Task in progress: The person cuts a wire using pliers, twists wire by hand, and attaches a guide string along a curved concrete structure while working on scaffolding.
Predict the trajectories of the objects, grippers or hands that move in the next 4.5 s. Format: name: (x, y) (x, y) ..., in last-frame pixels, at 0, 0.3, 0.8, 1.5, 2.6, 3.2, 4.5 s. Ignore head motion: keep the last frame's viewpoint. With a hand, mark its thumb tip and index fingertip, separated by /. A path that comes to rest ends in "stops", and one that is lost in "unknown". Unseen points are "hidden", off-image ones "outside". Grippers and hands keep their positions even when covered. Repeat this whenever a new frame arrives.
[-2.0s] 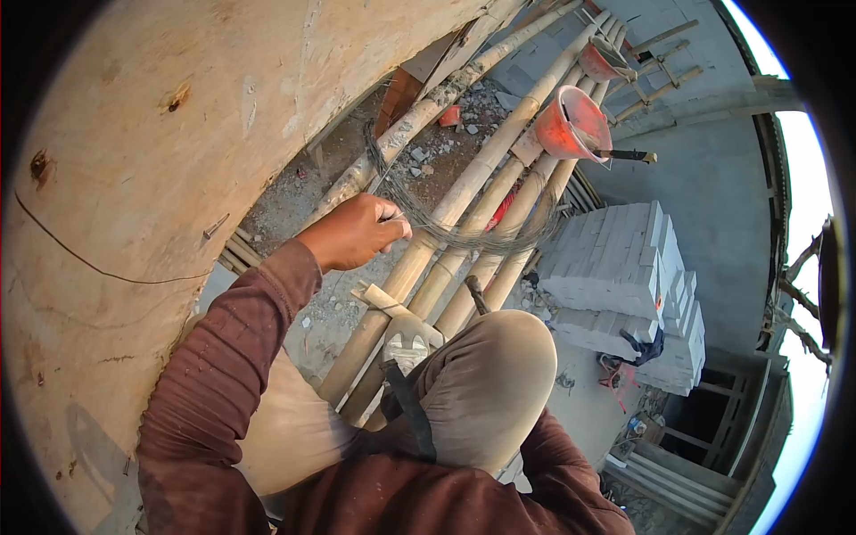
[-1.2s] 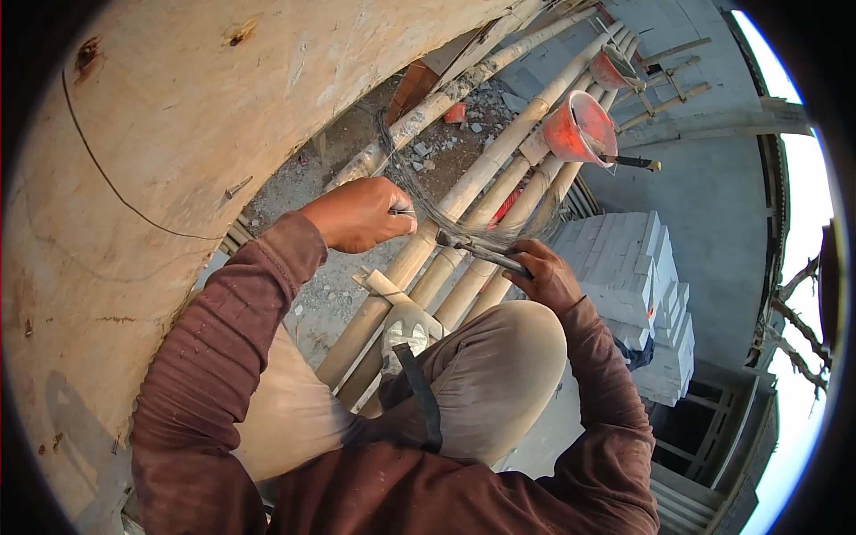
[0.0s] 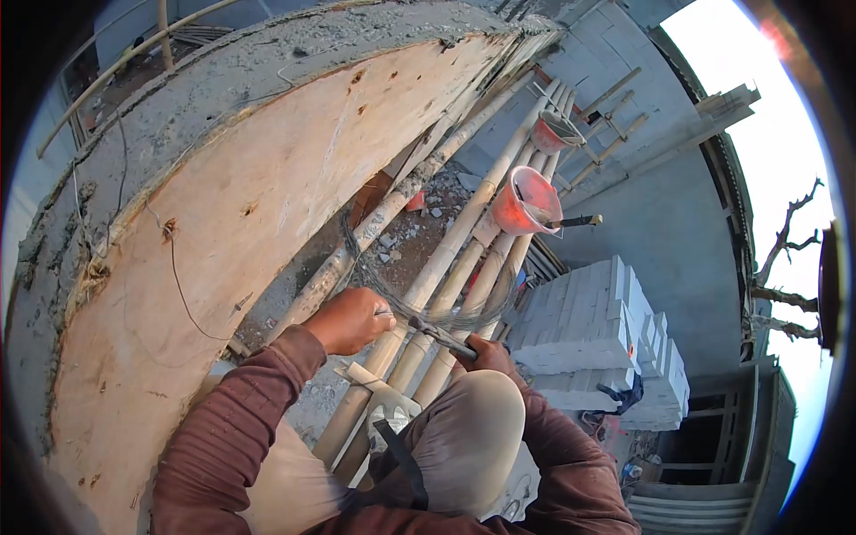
metal pliers: (441, 336) (441, 353) (447, 338) hidden (412, 375) stops
thin wire-like string: (384, 313) (387, 316) (382, 318) (394, 266) (393, 263) (375, 266) (398, 300)
left hand: (396, 328)/(383, 328) (399, 326)/(386, 325) (395, 327)/(383, 326) (386, 262)/(397, 276) (392, 278)/(395, 283) (372, 252)/(385, 279) (394, 311)/(398, 326)
right hand: (456, 358)/(467, 353) (458, 368)/(466, 356) (453, 366)/(460, 352) (425, 364)/(430, 356) (402, 263)/(400, 239) (404, 279)/(403, 266) (414, 308)/(408, 286)

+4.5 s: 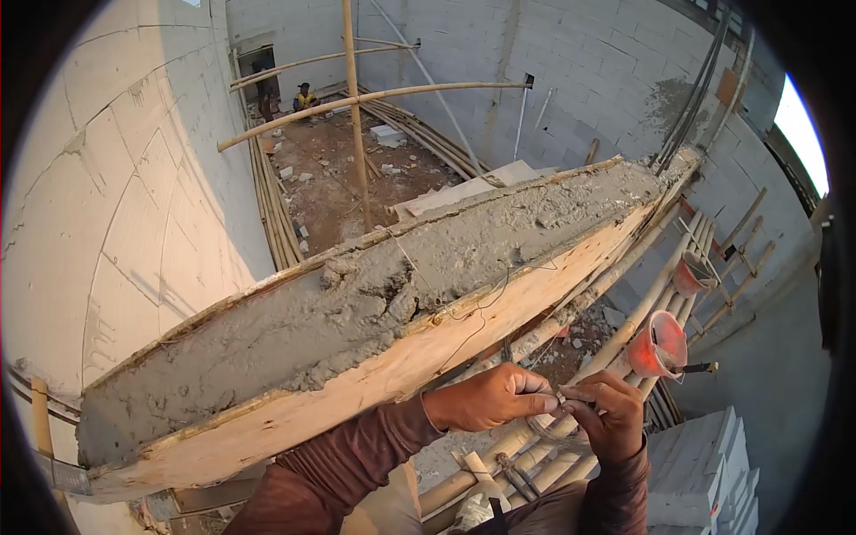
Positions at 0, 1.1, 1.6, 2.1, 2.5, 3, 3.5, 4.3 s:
thin wire-like string: (559, 399) (562, 384) (558, 378) (545, 360) (586, 376) (596, 393) (613, 357) (583, 363)
left hand: (557, 404)/(552, 417) (557, 395)/(550, 384) (560, 388)/(556, 394) (546, 362)/(554, 382) (559, 419)/(554, 435) (567, 397)/(562, 410) (561, 378)/(565, 357) (553, 363)/(564, 361)
right hand: (566, 407)/(568, 391) (572, 397)/(574, 378) (575, 380)/(575, 372) (546, 387)/(540, 390) (619, 341)/(607, 340) (672, 346)/(667, 332) (654, 348)/(650, 340) (603, 367)/(599, 366)

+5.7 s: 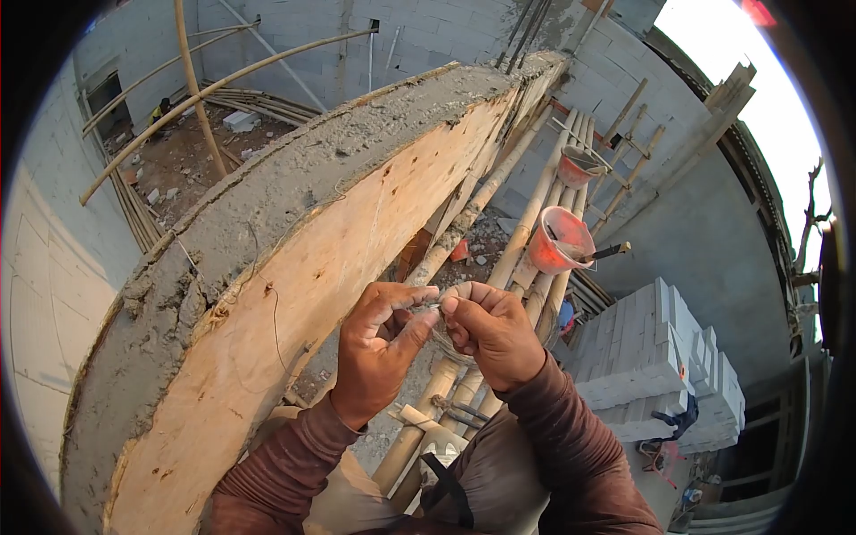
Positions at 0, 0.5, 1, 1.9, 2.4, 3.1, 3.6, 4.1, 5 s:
thin wire-like string: (437, 302) (432, 314) (421, 309) (429, 298) (430, 299) (458, 303) (460, 295) (458, 317) (445, 333)
left hand: (432, 319)/(430, 303) (419, 314)/(414, 305) (408, 302)/(413, 300) (392, 285)/(402, 294) (381, 283)/(387, 290) (418, 305)/(417, 306) (413, 303)/(422, 309) (425, 315)/(427, 318) (436, 322)/(437, 323)
right hand: (447, 299)/(445, 309) (440, 305)/(433, 317) (429, 315)/(433, 324) (453, 303)/(458, 311) (466, 305)/(488, 314) (502, 293)/(513, 301) (497, 284)/(512, 293) (494, 302)/(514, 307) (457, 342)/(465, 334)

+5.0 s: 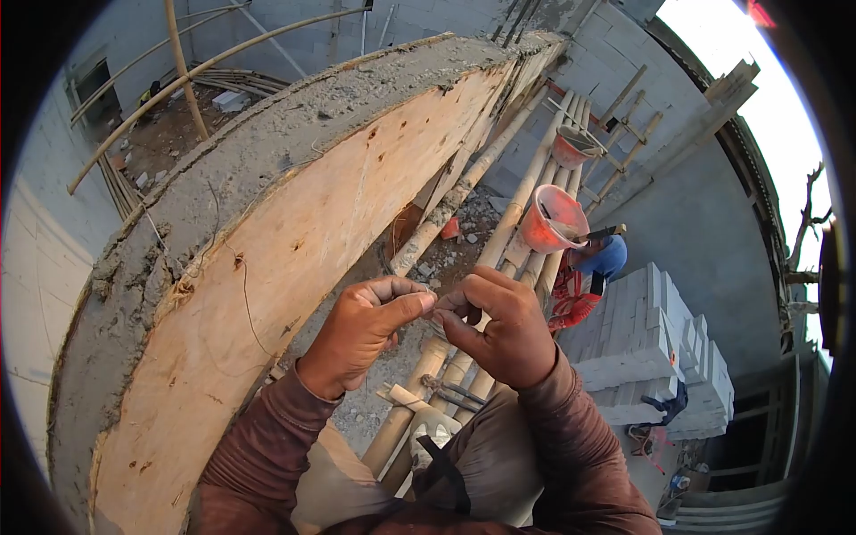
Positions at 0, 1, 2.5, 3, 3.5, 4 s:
thin wire-like string: (435, 310) (433, 300) (434, 293) (437, 285) (443, 283) (436, 288)
left hand: (424, 298)/(426, 299) (422, 293)/(418, 288) (415, 286)/(396, 262) (428, 286)/(409, 257) (437, 289)/(437, 284) (434, 298)/(429, 290)
right hand: (447, 320)/(457, 311) (442, 308)/(456, 296) (449, 294)/(448, 284) (442, 292)/(441, 300) (454, 277)/(449, 279) (448, 291)/(442, 273)

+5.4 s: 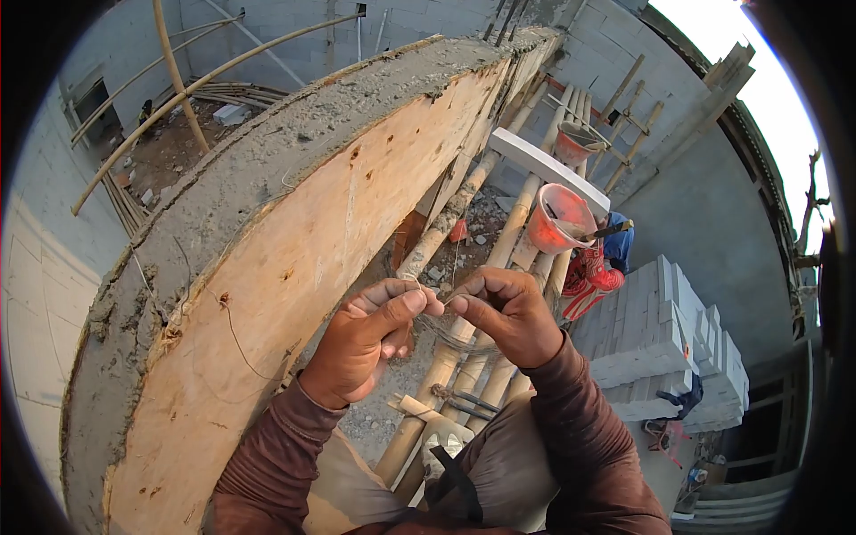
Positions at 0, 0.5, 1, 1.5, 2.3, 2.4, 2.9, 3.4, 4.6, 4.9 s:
thin wire-like string: (440, 300) (449, 348) (441, 328) (433, 317) (436, 313) (436, 311) (432, 301) (439, 313) (448, 317) (467, 323)
left hand: (416, 298)/(426, 301) (452, 365)/(452, 364) (427, 324)/(440, 330) (426, 312)/(431, 310) (428, 315)/(429, 304) (426, 314)/(430, 305) (411, 299)/(415, 306) (433, 312)/(432, 311) (438, 325)/(436, 317) (458, 329)/(450, 329)
right hand: (455, 306)/(462, 310) (451, 339)/(456, 323) (451, 337)/(446, 312) (447, 340)/(457, 323) (452, 332)/(457, 316) (450, 329)/(455, 313) (459, 314)/(464, 303) (443, 322)/(449, 333) (461, 327)/(457, 311) (480, 338)/(475, 320)

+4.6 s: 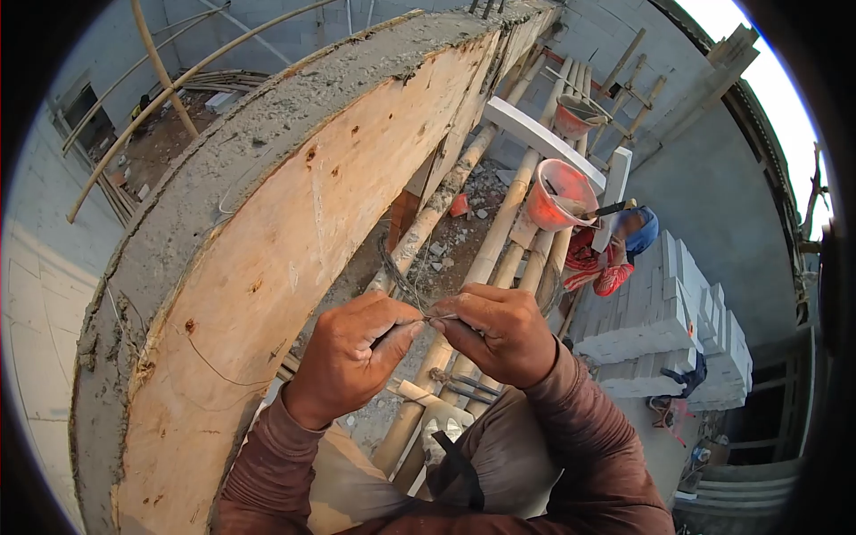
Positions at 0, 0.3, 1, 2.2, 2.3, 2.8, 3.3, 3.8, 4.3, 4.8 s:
thin wire-like string: (428, 318) (447, 326) hidden hidden hidden hidden hidden hidden hidden hidden
left hand: (417, 328)/(414, 319) (435, 335)/(429, 333) unknown
right hand: (443, 327)/(438, 311) (460, 342)/(456, 323) unknown

